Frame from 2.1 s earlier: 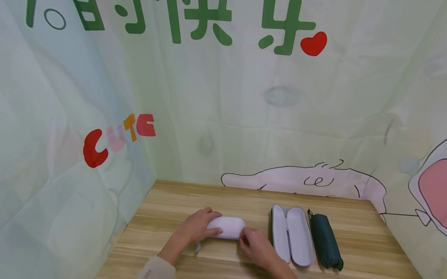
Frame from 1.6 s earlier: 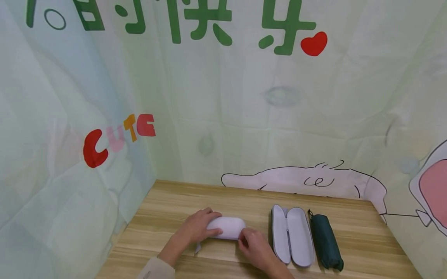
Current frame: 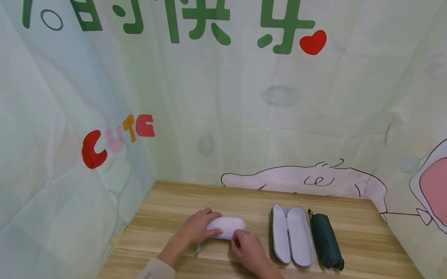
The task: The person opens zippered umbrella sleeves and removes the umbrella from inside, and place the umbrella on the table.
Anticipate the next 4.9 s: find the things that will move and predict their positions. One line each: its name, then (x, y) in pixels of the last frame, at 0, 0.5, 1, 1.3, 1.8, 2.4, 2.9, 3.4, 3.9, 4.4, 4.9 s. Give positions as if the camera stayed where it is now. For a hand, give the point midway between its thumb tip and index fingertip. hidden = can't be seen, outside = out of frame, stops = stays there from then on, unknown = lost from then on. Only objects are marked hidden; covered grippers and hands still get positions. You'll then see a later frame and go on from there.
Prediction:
right hand: (225, 240) (222, 240) (220, 240) (218, 241) (218, 240) (213, 240) (209, 240) (208, 241) (208, 241) (214, 239) (222, 228)

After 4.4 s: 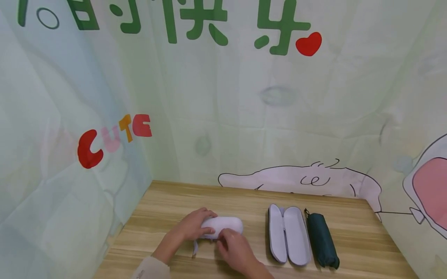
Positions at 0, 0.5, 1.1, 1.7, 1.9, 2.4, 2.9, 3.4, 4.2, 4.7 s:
white zippered umbrella case: (221, 228) (220, 228) (220, 228) (220, 228) (220, 228) (220, 228) (222, 223) (222, 222) (217, 220) (213, 222)
left hand: (208, 222) (208, 223) (207, 223) (208, 222) (208, 223) (208, 220) (205, 210) (203, 211) (211, 209) (209, 209)
right hand: (211, 239) (219, 228) (227, 221) (227, 219) (226, 218) (226, 218) (225, 224) (220, 228) (206, 233) (212, 222)

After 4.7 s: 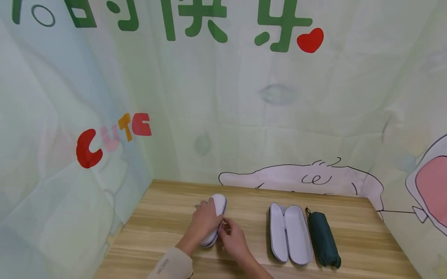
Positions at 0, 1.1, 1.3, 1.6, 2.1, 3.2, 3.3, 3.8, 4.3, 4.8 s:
white zippered umbrella case: (214, 221) (209, 220) (208, 219) (207, 218) (205, 219) (202, 220) stops
left hand: (209, 208) (204, 201) (202, 201) (198, 200) (190, 198) (178, 206) stops
right hand: (212, 222) (215, 224) (214, 223) (215, 223) (215, 223) (215, 224) (215, 224) (215, 224) (214, 220) (209, 210)

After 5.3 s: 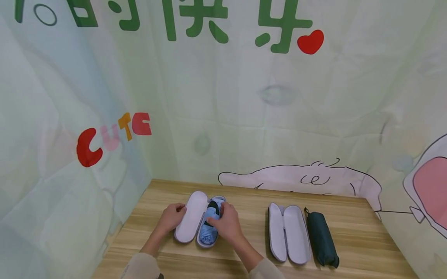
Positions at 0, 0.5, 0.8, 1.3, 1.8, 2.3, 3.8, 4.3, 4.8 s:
light blue folded umbrella: (212, 221) (213, 221) (213, 221) (214, 222) (213, 219) (211, 215) (220, 209) (226, 210) (231, 212)
right hand: (206, 210) (206, 215) (204, 216) (206, 217) (206, 214) (204, 210) (212, 203) (219, 204) (224, 206)

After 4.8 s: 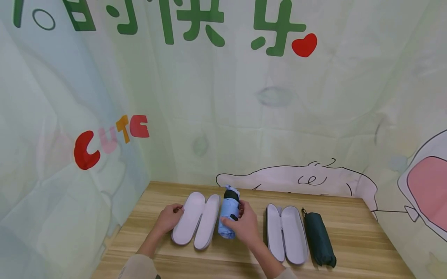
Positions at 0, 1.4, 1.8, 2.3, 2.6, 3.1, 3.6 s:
light blue folded umbrella: (229, 213) (236, 224) stops
right hand: (221, 207) (229, 217) (229, 220) (229, 220) (228, 218) (228, 208) (218, 207)

